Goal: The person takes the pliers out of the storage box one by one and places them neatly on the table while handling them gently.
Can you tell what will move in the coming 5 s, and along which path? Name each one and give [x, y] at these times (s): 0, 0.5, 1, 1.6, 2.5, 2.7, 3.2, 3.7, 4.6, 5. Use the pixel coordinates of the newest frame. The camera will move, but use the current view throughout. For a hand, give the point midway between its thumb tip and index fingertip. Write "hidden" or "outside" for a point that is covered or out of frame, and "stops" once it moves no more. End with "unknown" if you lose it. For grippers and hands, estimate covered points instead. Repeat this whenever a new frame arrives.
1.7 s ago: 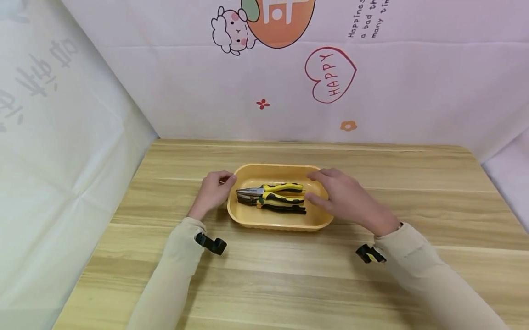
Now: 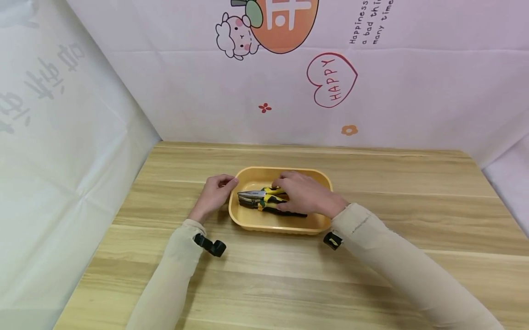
yellow and black needle-nose pliers: [272, 193] [272, 194] [284, 187] [317, 178] [350, 174] [354, 176] [351, 182] [345, 186] stops
right hand: [279, 198] [279, 197] [290, 192] [323, 185] [353, 181] [357, 182] [355, 192] [351, 196] stops

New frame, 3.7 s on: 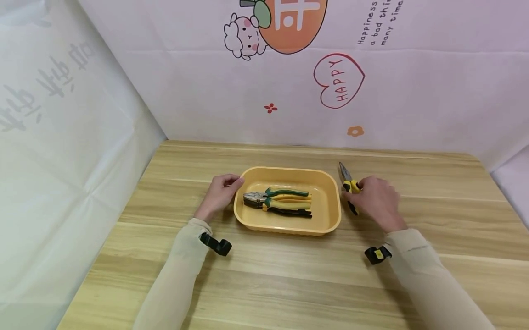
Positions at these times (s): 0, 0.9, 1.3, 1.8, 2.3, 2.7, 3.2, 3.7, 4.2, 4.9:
right hand: [356, 197] [356, 199] [356, 199] [355, 199] [355, 200] [357, 193] [352, 177] [326, 179] [305, 186] [288, 194]

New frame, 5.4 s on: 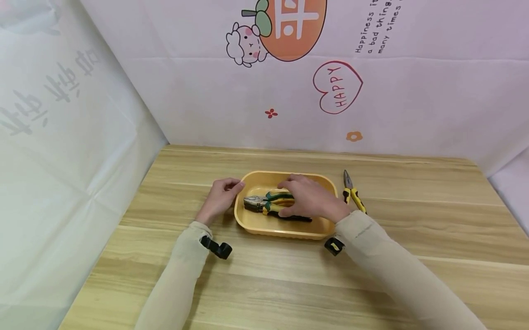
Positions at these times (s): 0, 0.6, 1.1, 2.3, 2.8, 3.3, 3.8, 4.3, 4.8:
green and pale yellow pliers: [275, 201] [275, 201] [275, 201] [282, 194] [299, 187] [320, 184] [339, 181] [355, 180] [370, 180]
right hand: [283, 200] [282, 203] [282, 203] [289, 198] [305, 192] [326, 188] [345, 185] [360, 184] [374, 183]

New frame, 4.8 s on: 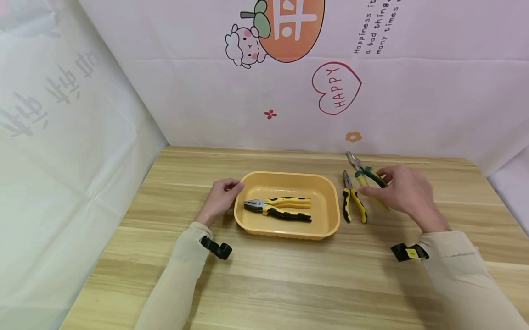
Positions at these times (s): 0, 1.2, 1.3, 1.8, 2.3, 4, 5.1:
green and pale yellow pliers: [369, 180] [378, 190] [378, 192] [377, 194] stops
right hand: [373, 183] [380, 200] [380, 202] [381, 205] [381, 204] [380, 195] [346, 180]

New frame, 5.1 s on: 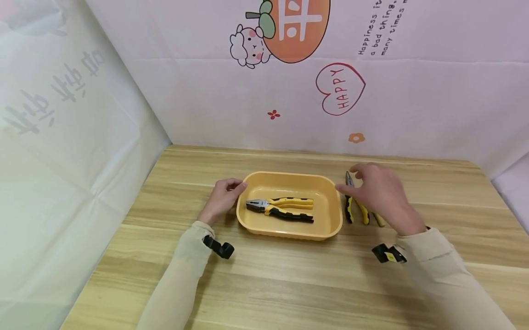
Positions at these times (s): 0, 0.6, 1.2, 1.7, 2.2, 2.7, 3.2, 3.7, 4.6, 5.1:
large yellow and black combination pliers: [279, 206] [279, 206] [279, 206] [279, 206] [279, 206] [278, 207] [278, 208] [278, 207] [281, 201] [284, 193]
right hand: [349, 181] [323, 184] [301, 195] [292, 199] [287, 204] [287, 209] [287, 207] [285, 208] [288, 205] [291, 197]

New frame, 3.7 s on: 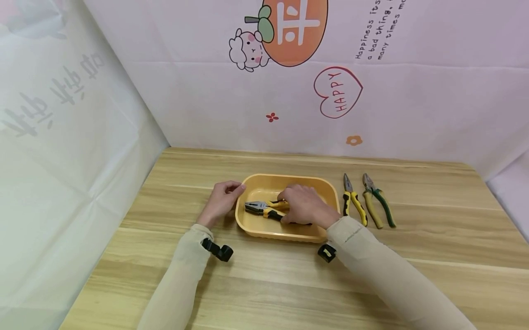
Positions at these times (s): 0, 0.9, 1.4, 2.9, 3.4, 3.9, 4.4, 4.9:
large yellow and black combination pliers: [277, 209] [280, 203] [283, 195] [319, 183] [335, 181] [352, 182] [370, 183] [386, 185]
right hand: [284, 210] [287, 207] [290, 199] [326, 189] [341, 187] [358, 186] [373, 188] [388, 188]

